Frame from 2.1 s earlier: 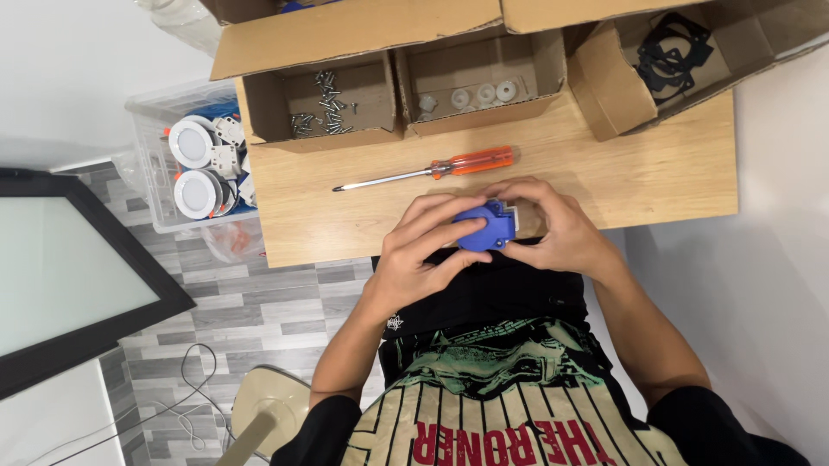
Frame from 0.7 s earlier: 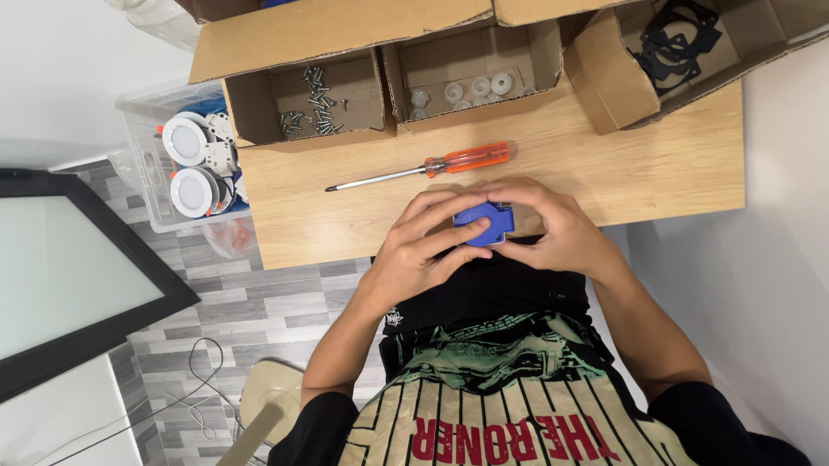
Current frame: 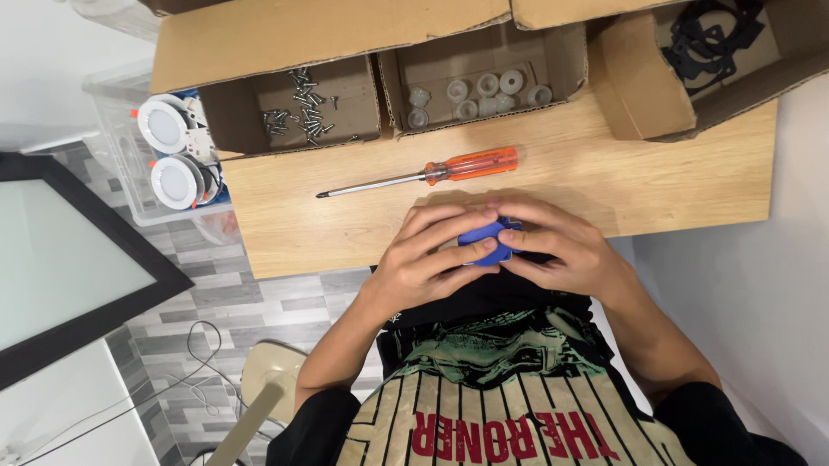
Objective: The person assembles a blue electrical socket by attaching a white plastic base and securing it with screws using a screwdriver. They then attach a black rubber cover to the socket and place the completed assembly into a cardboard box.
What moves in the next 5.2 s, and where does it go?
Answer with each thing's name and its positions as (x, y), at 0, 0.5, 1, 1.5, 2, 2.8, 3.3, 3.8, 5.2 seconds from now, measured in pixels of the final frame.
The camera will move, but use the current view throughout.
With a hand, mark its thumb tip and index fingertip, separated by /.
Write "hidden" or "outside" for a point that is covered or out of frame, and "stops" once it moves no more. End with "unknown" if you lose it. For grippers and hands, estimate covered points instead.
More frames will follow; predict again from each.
blue socket with white base: (487, 242) (485, 232) (488, 249) (489, 258) (487, 260) (484, 264) (482, 258) (481, 255) (474, 274)
small white plastic plug: hidden hidden hidden hidden hidden (483, 124) (558, 213) (527, 249) (517, 250)
left hand: (498, 264)/(498, 244) (496, 252)/(496, 243) (497, 280)/(494, 249) (494, 288)/(492, 253) (492, 290)/(492, 255) (490, 293)/(490, 261) (496, 289)/(481, 228) (491, 278)/(475, 221) (489, 289)/(461, 244)
right hand: (481, 253)/(486, 232) (485, 248)/(485, 227) (519, 279)/(492, 232) (402, 112)/(434, 120) (442, 109)/(435, 90) (485, 135)/(479, 119) (553, 228)/(559, 211) (527, 255)/(526, 242) (518, 267)/(521, 239)

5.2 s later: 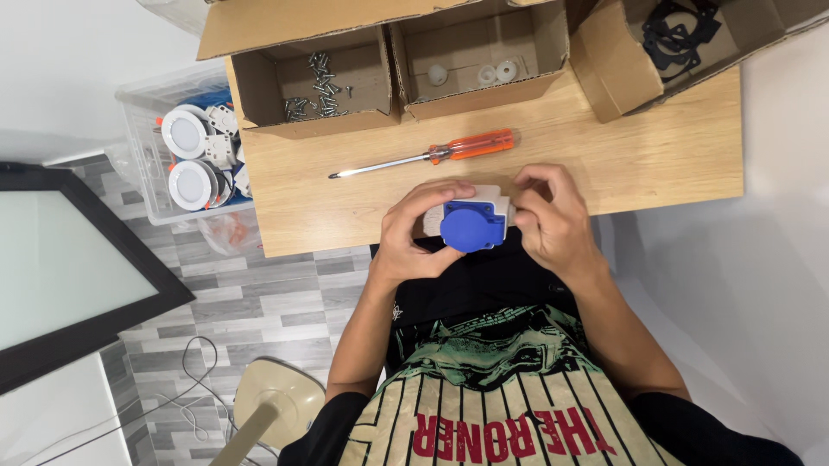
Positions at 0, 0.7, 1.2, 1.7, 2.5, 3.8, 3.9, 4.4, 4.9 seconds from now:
blue socket with white base: (471, 221) (467, 245) (458, 243) (453, 225) (431, 209) (423, 195) (426, 197) (434, 199) (427, 220)
orange-handled screwdriver: (438, 154) (438, 154) (438, 154) (438, 154) (452, 153) (381, 65) (378, 64) (450, 69) (555, 171)
small white plastic plug: (512, 211) (504, 225) (499, 223) (491, 202) hidden hidden hidden hidden hidden
small metal screw: hidden hidden hidden hidden hidden hidden hidden (302, 74) (359, 171)
left hand: (486, 239)/(459, 190) (478, 255)/(450, 210) (474, 254)/(436, 202) (470, 238)/(435, 193) (450, 225)/(421, 179) (446, 219)/(418, 171) (447, 221)/(418, 172) (455, 235)/(424, 173) (340, 209)/(320, 188)
right hand: (513, 221)/(516, 206) (502, 237)/(502, 220) (497, 247)/(503, 216) (500, 181)/(497, 178) (498, 165)/(497, 129) (426, 81)/(439, 55) (427, 82)/(439, 53) (544, 84)/(575, 42) (677, 181)/(687, 141)

